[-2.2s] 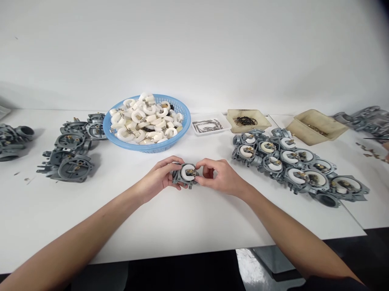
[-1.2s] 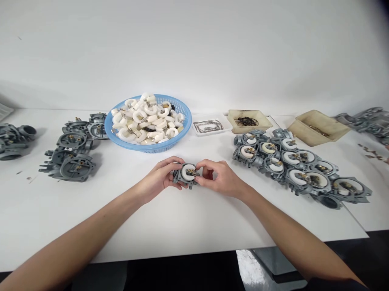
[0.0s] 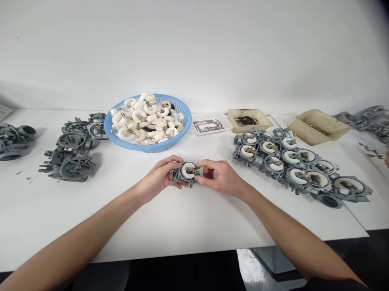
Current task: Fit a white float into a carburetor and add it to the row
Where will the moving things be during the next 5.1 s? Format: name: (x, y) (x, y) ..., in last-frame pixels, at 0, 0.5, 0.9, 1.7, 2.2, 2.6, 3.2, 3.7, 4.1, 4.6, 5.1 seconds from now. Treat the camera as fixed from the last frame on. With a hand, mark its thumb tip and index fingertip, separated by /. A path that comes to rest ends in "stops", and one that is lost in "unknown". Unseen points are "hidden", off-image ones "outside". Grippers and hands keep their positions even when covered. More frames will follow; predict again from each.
left hand: (183, 164)/(185, 164) (183, 164)/(185, 165) (183, 164)/(185, 165) (184, 165)/(185, 165) (184, 165)/(186, 165) (185, 165)/(186, 165) (184, 166)/(185, 166) (185, 168)/(186, 168) (185, 170)/(187, 169) (188, 172)/(187, 169) (189, 173)/(187, 169)
right hand: (197, 178)/(195, 173) (196, 179)/(195, 172) (196, 178)/(195, 171) (197, 178)/(195, 172) (198, 177)/(196, 171) (198, 176)/(196, 170) (198, 178)/(195, 171) (198, 173)/(196, 175) stops

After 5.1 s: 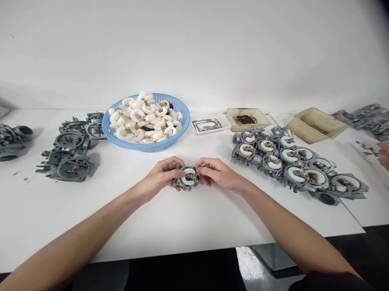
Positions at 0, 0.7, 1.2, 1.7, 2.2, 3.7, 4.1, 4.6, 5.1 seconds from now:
grey carburetor with white float: (188, 177) (187, 177) (186, 175) (185, 170) stops
left hand: (187, 173)/(186, 168) (187, 173)/(184, 168) (184, 170)/(183, 165) (182, 165)/(182, 160) stops
right hand: (196, 169)/(197, 174) (195, 170)/(196, 174) (195, 169)/(195, 171) (192, 178)/(191, 165) (193, 172)/(192, 163) (192, 173)/(191, 165) stops

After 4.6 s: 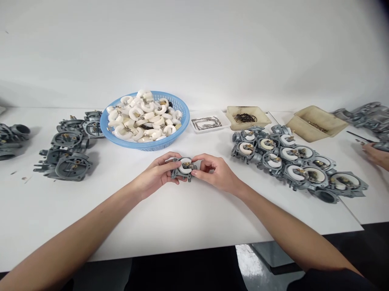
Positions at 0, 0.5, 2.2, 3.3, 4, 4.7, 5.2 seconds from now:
grey carburetor with white float: (185, 168) (185, 169) (205, 161) (328, 148) (331, 151) stops
left hand: (183, 163)/(182, 160) (183, 163)/(182, 160) (182, 163)/(183, 157) (185, 169)/(187, 168) (185, 170)/(187, 168) (184, 168)/(187, 167) (186, 186)/(188, 175)
right hand: (193, 173)/(191, 165) (193, 173)/(190, 165) (203, 171)/(200, 152) (319, 138)/(331, 137) (324, 127)/(347, 130) (198, 180)/(190, 175) (200, 186)/(195, 182)

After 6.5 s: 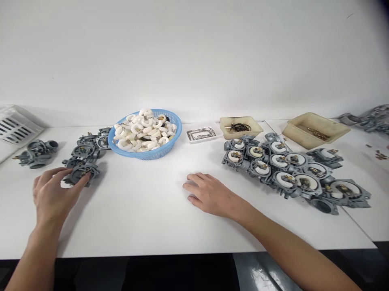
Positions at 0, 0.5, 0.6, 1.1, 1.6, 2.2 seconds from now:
grey carburetor body without float: (84, 174) (116, 195) (146, 195) (184, 177) (184, 175) (182, 178)
left hand: (87, 172)/(75, 170) (125, 197)/(121, 184) (146, 196)/(143, 185) (186, 179)/(185, 170) (178, 178)/(182, 167) (176, 169)/(185, 174)
right hand: (190, 196)/(189, 192) (185, 197)/(180, 181) (180, 206)/(178, 173) (184, 192)/(185, 168) (186, 187)/(185, 166) (183, 187)/(183, 168)

